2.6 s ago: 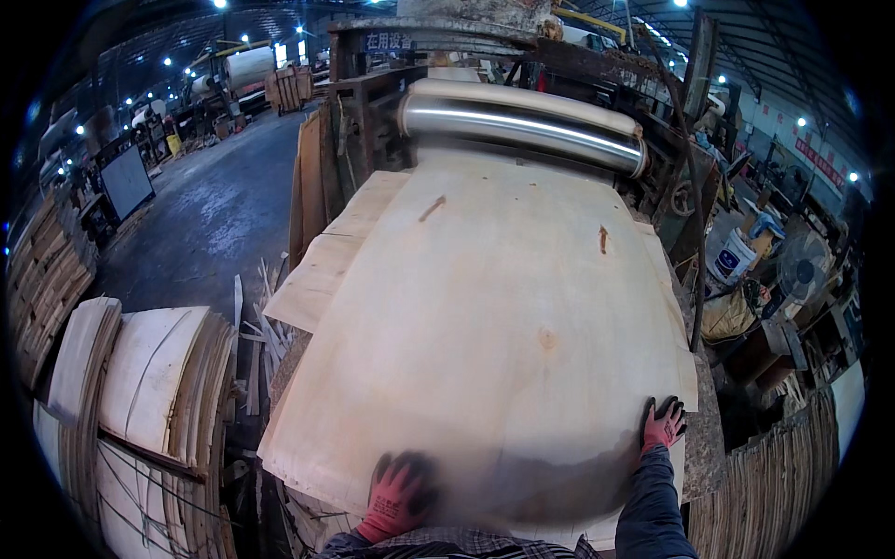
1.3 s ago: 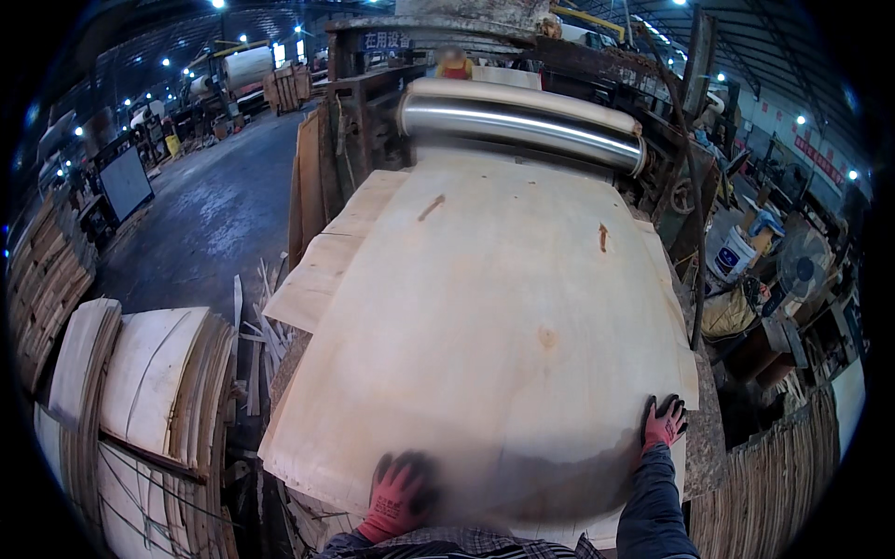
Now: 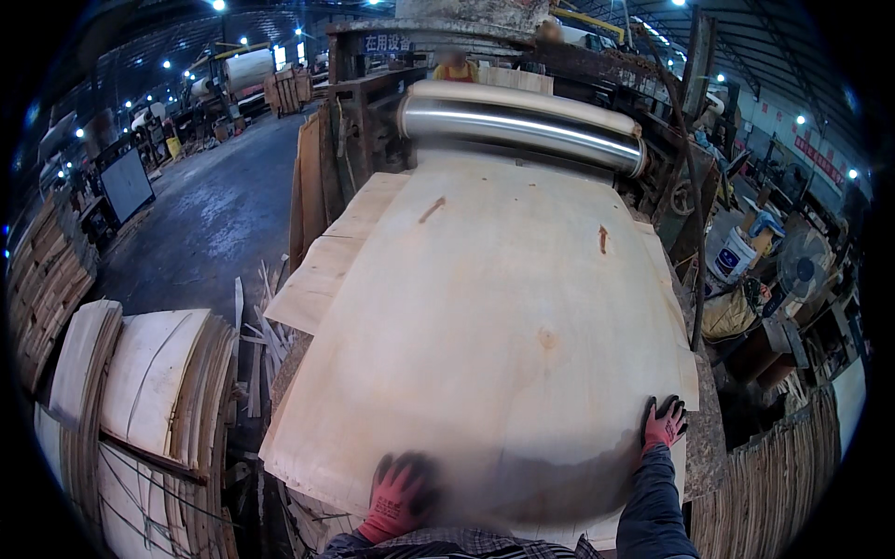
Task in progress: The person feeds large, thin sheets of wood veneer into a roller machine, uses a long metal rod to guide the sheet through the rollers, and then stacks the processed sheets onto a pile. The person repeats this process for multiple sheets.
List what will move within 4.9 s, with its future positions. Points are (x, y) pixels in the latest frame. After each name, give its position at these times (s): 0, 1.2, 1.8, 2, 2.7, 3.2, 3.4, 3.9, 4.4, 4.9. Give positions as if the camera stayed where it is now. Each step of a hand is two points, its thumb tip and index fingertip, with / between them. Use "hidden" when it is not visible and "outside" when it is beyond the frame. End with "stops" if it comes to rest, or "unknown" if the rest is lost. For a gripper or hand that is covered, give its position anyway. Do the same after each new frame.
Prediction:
pale veneer sheet with two brown streaks: (496, 328) (496, 328) (496, 328) (485, 329) (460, 329) (480, 317) (482, 295) (499, 290) stops
left hand: (431, 500)/(427, 472) (437, 499)/(431, 469) (358, 464)/(330, 433) (323, 445)/(286, 415) (284, 429)/(288, 383) (313, 439)/(317, 397) (298, 428)/(284, 393) (306, 433)/(294, 404) (303, 431)/(296, 409) (295, 422)/(295, 412)
right hand: (652, 405)/(676, 401) (652, 404)/(677, 399) (650, 405)/(680, 391) (603, 412)/(634, 381) (431, 521)/(445, 482) (508, 511)/(514, 477) (451, 469)/(450, 433) (441, 457)/(445, 422) stops

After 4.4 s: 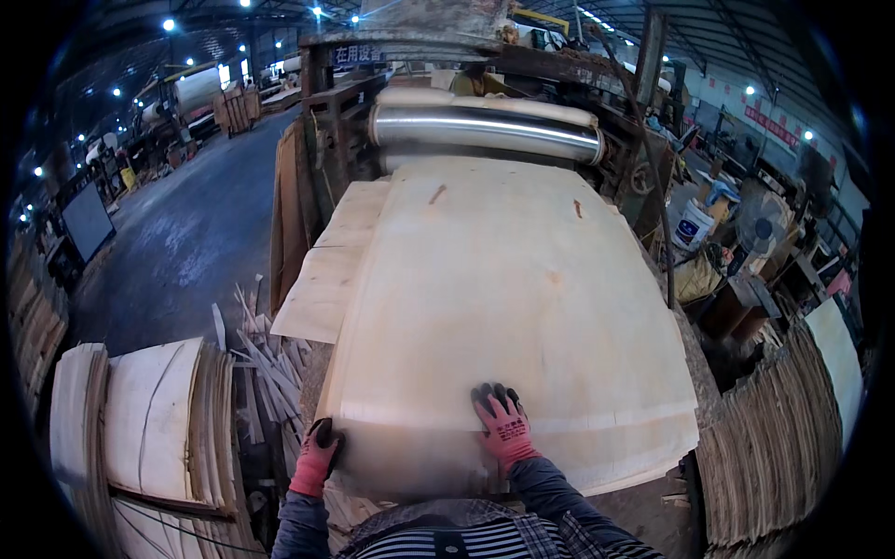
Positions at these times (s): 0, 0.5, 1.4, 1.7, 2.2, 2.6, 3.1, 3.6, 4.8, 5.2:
pale veneer sheet with two brown streaks: (503, 275) (505, 276) (508, 276) (505, 274) (504, 275) (507, 275) (506, 280) (490, 266) (464, 266) (450, 282)
right hand: (479, 435)/(477, 402) (482, 432)/(477, 399) (482, 432)/(479, 400) (480, 433)/(479, 400) (481, 434)/(478, 399) (481, 433)/(479, 399) (556, 432)/(561, 403) (497, 422)/(497, 390) (583, 388)/(579, 353) (509, 447)/(503, 412)

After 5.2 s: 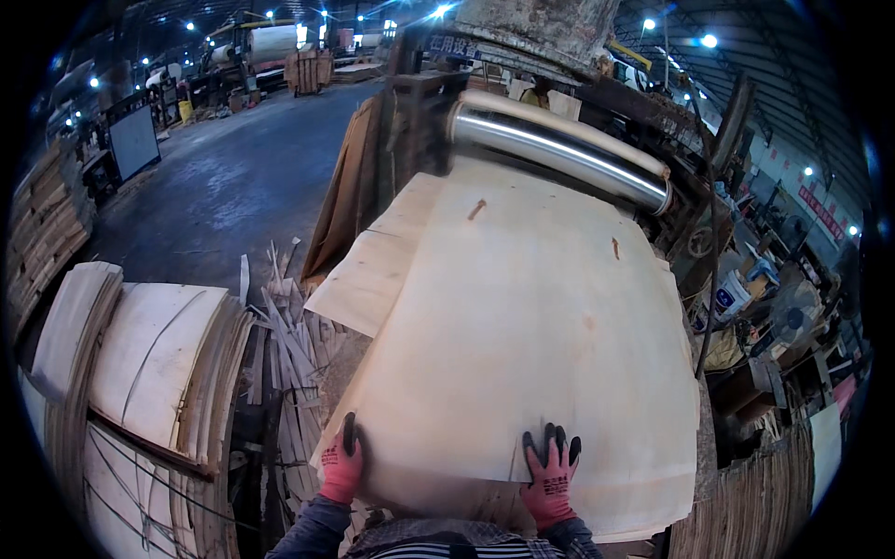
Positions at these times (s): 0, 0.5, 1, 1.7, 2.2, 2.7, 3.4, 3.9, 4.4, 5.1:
pale veneer sheet with two brown streaks: (529, 314) (545, 310) (562, 272) (563, 224) (541, 207) hidden hidden hidden hidden hidden
pale veneer sheet with one brown streak: hidden hidden hidden (532, 387) (521, 360) (482, 372) (545, 238) (491, 236) hidden hidden
pale veneer sheet with small knots: hidden hidden hidden hidden hidden hidden (516, 404) (539, 374) (516, 344) (532, 264)
left hand: (359, 441)/(346, 422) (356, 438)/(340, 416) (357, 440)/(344, 416) (355, 442)/(341, 420) (358, 433)/(362, 413) (358, 481)/(367, 457) (335, 456)/(328, 429) (409, 454)/(411, 418) (357, 475)/(352, 448) (342, 436)/(346, 430)
right hand: (524, 482)/(529, 447) (491, 477)/(495, 442) (491, 413)/(501, 376) (527, 328)/(539, 296) (510, 532)/(528, 489) (556, 554)/(575, 531) (549, 358)/(561, 333) (520, 535)/(538, 504) (567, 502)/(593, 470) (518, 391)/(536, 358)

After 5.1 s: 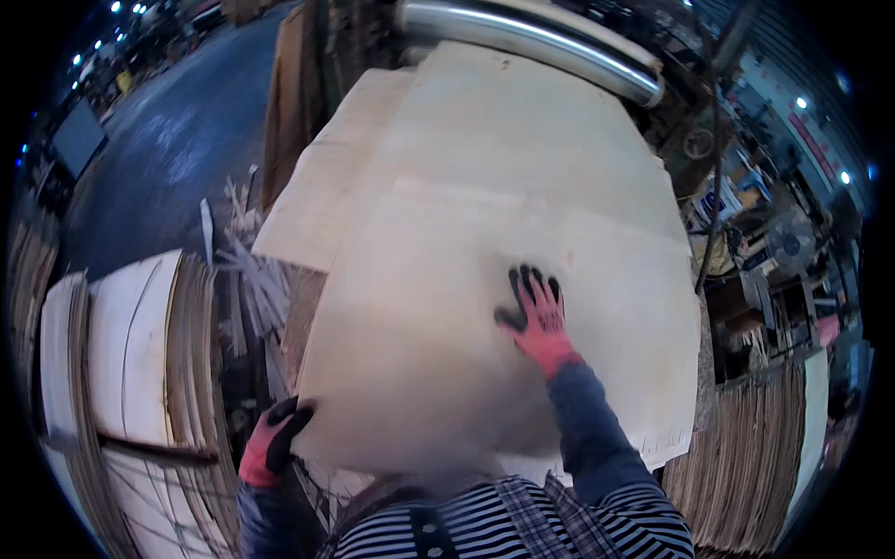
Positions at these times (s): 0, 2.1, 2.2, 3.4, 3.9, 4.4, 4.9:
pale veneer sheet with two knots: hidden (591, 304) (596, 312) (596, 144) hidden hidden hidden
pale veneer sheet with a split: hidden hidden hidden (560, 324) (556, 342) (472, 260) (532, 152)
left hand: (307, 415)/(312, 401) (313, 421)/(306, 375) (307, 412)/(298, 364) (318, 400)/(302, 378) (248, 392)/(255, 364) (319, 421)/(305, 389) (315, 427)/(300, 401)
right hand: (506, 320)/(524, 278) (503, 479)/(521, 447) (510, 480)/(530, 448) (497, 305)/(519, 269) (504, 483)/(522, 441) (587, 401)/(615, 356) (544, 260)/(559, 229)

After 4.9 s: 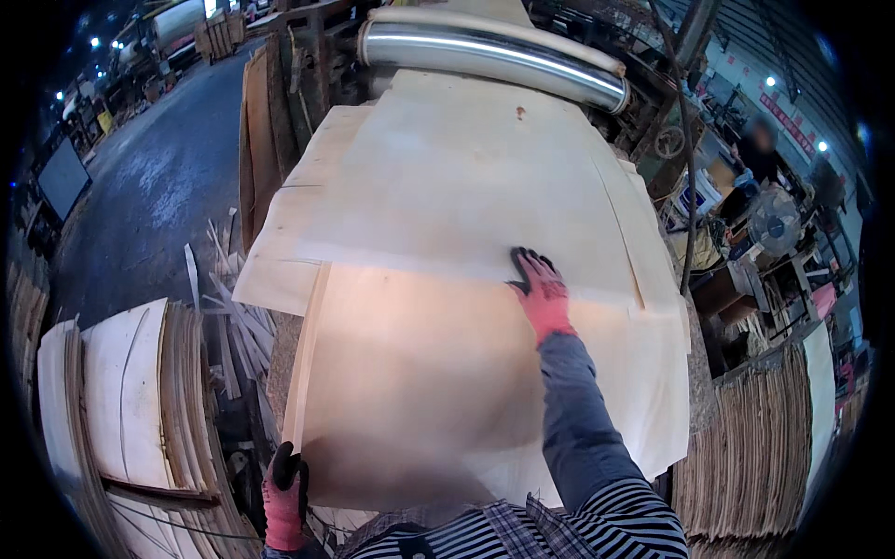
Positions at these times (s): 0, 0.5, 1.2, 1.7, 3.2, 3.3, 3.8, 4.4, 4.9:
pale veneer sheet with a split: (482, 182) (517, 121) (517, 121) hidden hidden hidden hidden hidden hidden
pale veneer sheet with small knots: (482, 370) (519, 323) (563, 321) (542, 185) (607, 34) (607, 34) hidden hidden hidden
pale veneer sheet with several knots: hidden hidden hidden (515, 378) (597, 320) (573, 285) (485, 187) (462, 160) hidden
pale veneer sheet: hidden hidden hidden hidden hidden hidden (480, 368) (457, 348) (454, 352)
left hand: (302, 469)/(286, 445) (303, 452)/(310, 440) (227, 424)/(242, 399) (331, 461)/(306, 432) (246, 409)/(261, 387) (249, 404)/(264, 384) (308, 454)/(301, 434) (343, 460)/(327, 427) (318, 427)/(324, 413)
right hand: (508, 287)/(520, 254) (492, 505)/(494, 469) (542, 494)/(537, 463) (496, 291)/(505, 258) (514, 480)/(510, 450) (505, 441)/(498, 406) (486, 297)/(490, 265) (514, 481)/(530, 441) (525, 476)/(541, 440)

